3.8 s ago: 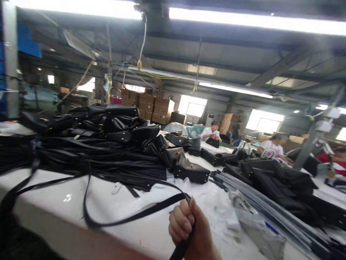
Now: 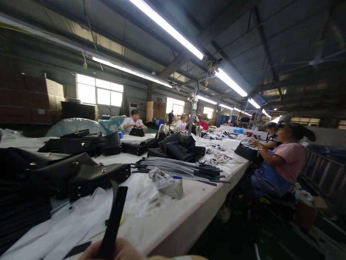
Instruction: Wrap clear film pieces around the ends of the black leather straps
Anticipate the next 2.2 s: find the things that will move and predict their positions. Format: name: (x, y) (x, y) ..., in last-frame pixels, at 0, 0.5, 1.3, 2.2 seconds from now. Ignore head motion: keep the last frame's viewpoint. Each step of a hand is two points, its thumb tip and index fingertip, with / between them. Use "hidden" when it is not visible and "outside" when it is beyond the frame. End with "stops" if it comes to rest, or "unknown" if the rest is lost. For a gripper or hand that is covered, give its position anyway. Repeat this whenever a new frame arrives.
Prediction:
black leather strap: hidden (118, 224) (145, 227) (119, 254)

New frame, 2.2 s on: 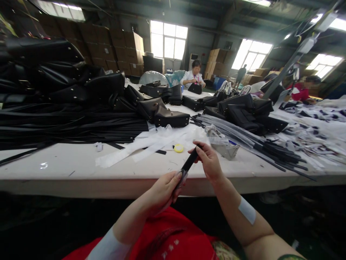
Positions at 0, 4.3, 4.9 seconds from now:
black leather strap: (187, 165) outside outside
clear film sleeve: (179, 183) hidden (45, 225)
right hand: (197, 148)/(194, 142) outside (114, 246)/(118, 239)

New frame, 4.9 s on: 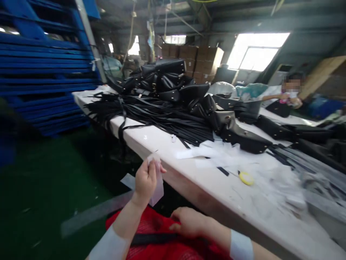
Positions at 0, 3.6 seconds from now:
black leather strap: (154, 238) (130, 233)
clear film sleeve: (156, 182) (158, 194)
left hand: (154, 161)/(159, 166) (159, 181)/(160, 183)
right hand: (172, 229)/(172, 224) (157, 169)/(155, 157)

